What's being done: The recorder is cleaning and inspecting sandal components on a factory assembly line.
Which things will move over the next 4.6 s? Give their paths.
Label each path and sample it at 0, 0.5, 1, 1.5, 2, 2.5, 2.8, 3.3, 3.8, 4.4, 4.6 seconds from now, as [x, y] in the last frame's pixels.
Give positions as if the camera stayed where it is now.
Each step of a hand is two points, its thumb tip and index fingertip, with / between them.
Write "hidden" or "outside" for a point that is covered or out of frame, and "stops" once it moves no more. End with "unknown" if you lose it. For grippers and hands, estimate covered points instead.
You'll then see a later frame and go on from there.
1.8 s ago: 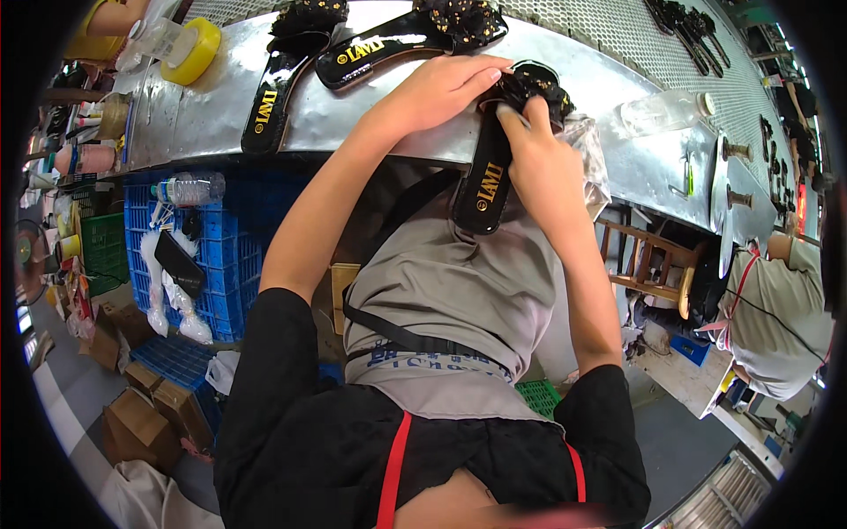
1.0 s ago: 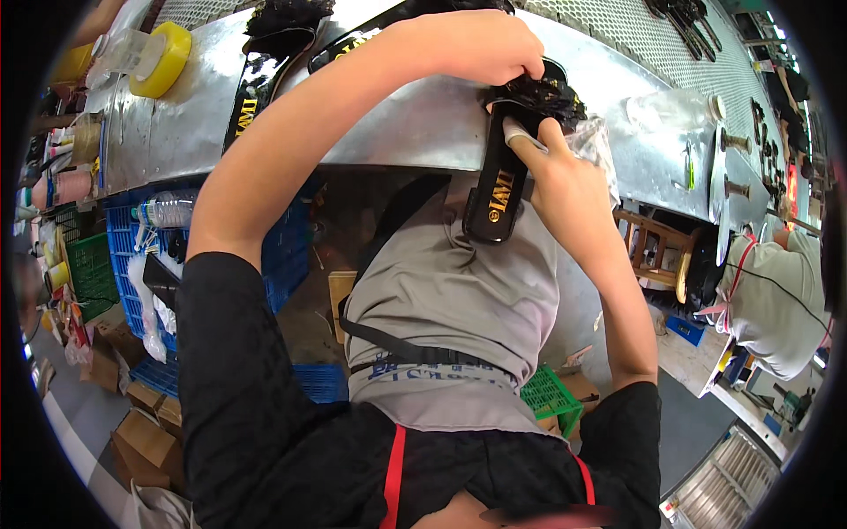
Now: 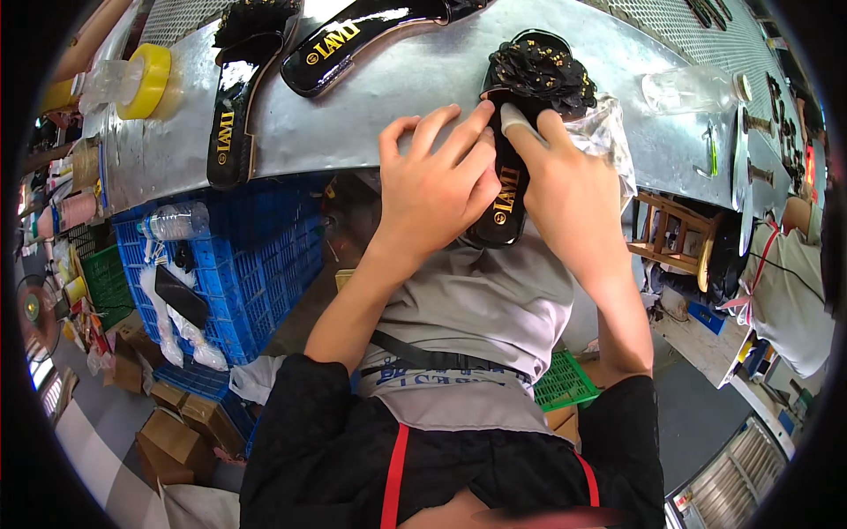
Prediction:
black sandal with flower ornament: [516, 143] [515, 143] [516, 142] [524, 149] [528, 146] [526, 145] [534, 132] [526, 131] stops
small white wiping cloth: [513, 118] [494, 109] [498, 107] [513, 106] [519, 89] [545, 99] [583, 58] [564, 59] [558, 58] stops
left hand: [481, 163]/[484, 139] [479, 158]/[483, 148] [489, 159]/[488, 148] [492, 151]/[496, 140] [495, 147]/[499, 138] [505, 142]/[500, 140] [496, 115]/[500, 109] [497, 98]/[500, 80] [500, 94]/[495, 81] [495, 91]/[497, 83] [491, 95]/[494, 84]
right hand: [534, 157]/[518, 123] [526, 152]/[503, 119] [536, 147]/[500, 108] [545, 148]/[518, 111] [539, 120]/[524, 94] [559, 100]/[549, 84] [585, 61]/[580, 47] [568, 62]/[563, 49] [563, 60]/[558, 49] [558, 59]/[552, 47] [558, 62]/[551, 51]

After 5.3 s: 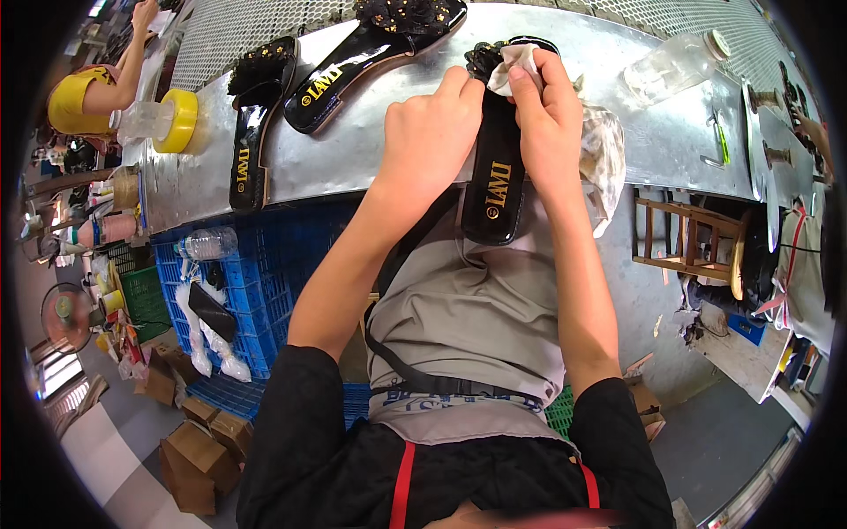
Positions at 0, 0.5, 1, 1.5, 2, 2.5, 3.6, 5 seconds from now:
left hand: [470, 103]/[463, 101] [468, 102]/[466, 94] [462, 94]/[468, 85] [465, 111]/[468, 106] [471, 102]/[468, 99] [464, 96]/[467, 90] [435, 103]/[435, 99] [472, 100]/[482, 98]

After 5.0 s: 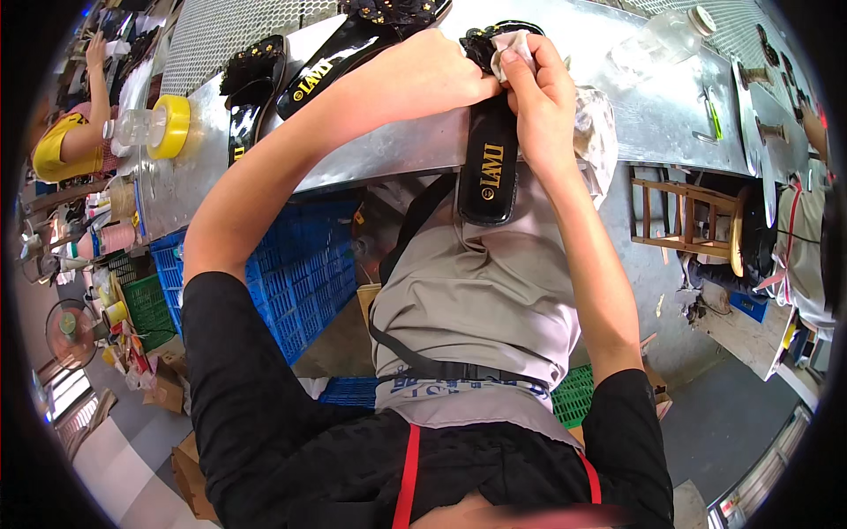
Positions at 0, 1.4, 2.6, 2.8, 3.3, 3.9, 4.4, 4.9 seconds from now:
small white wiping cloth: [511, 53] [512, 52] [504, 50] [495, 51] [498, 49] [473, 89] [473, 79] [487, 90]
left hand: [461, 86]/[471, 84] [452, 91]/[454, 84] [452, 94]/[450, 87] [449, 105]/[440, 95] [392, 202]/[399, 203] [455, 83]/[476, 62] [482, 46]/[504, 41] [490, 48]/[510, 44]
right hand: [508, 55]/[502, 51] [512, 51]/[507, 46] [504, 50]/[498, 49] [495, 53]/[492, 48] [497, 50]/[491, 43] [509, 125]/[488, 101] [513, 117]/[478, 89] [535, 128]/[489, 96]

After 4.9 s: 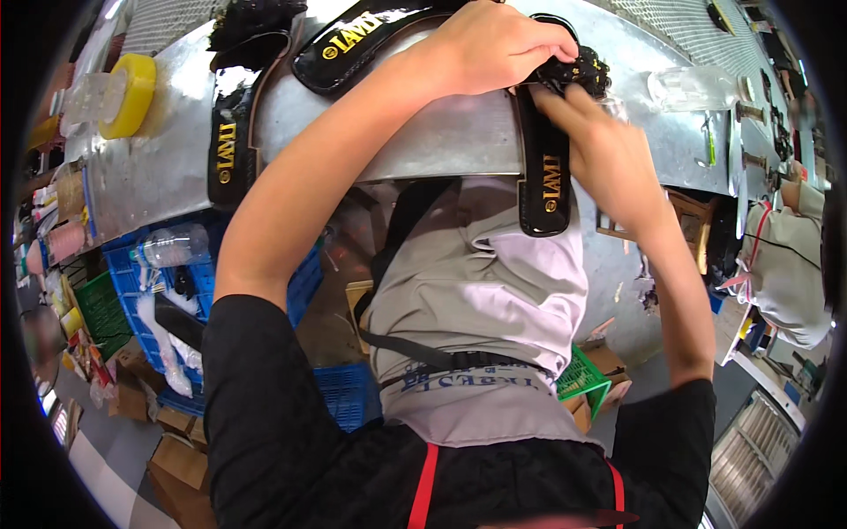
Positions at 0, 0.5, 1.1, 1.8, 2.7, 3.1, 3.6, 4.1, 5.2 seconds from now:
small white wiping cloth: [539, 93] [547, 104] [538, 86] [627, 264] [685, 124] [706, 136] [763, 116] [550, 121] [545, 97]
left hand: [557, 53]/[572, 52] [566, 48]/[578, 52] [569, 41]/[582, 47] [452, 253]/[475, 237] [458, 263]/[484, 252] [447, 242]/[471, 228] [525, 80]/[552, 46] [527, 50]/[541, 38] [494, 42]/[548, 35]
right hand: [579, 140]/[542, 100] [583, 141]/[548, 101] [576, 122]/[542, 90] [657, 254]/[654, 241] [734, 93]/[729, 95] [742, 91]/[740, 94] [741, 111]/[746, 96] [575, 159]/[563, 135] [575, 130]/[551, 105]

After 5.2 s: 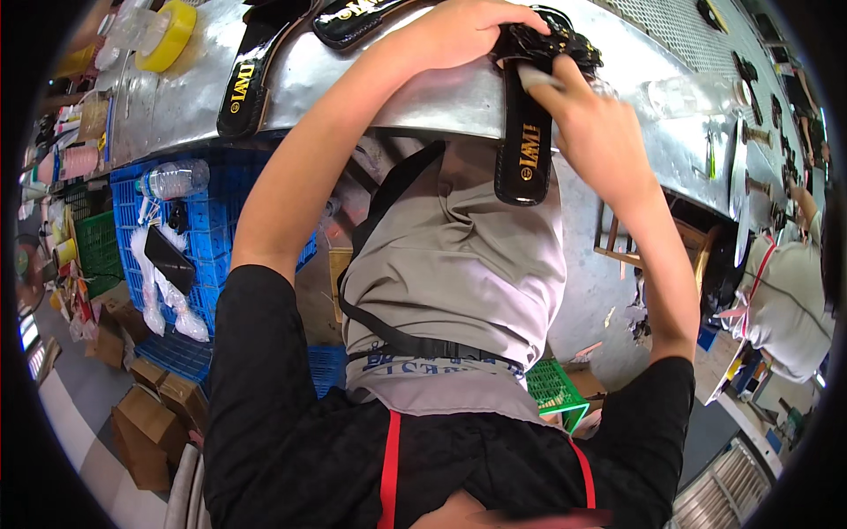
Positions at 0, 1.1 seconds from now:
small white wiping cloth: [535, 78] [523, 64]
right hand: [562, 112]/[539, 86] [565, 110]/[526, 72]

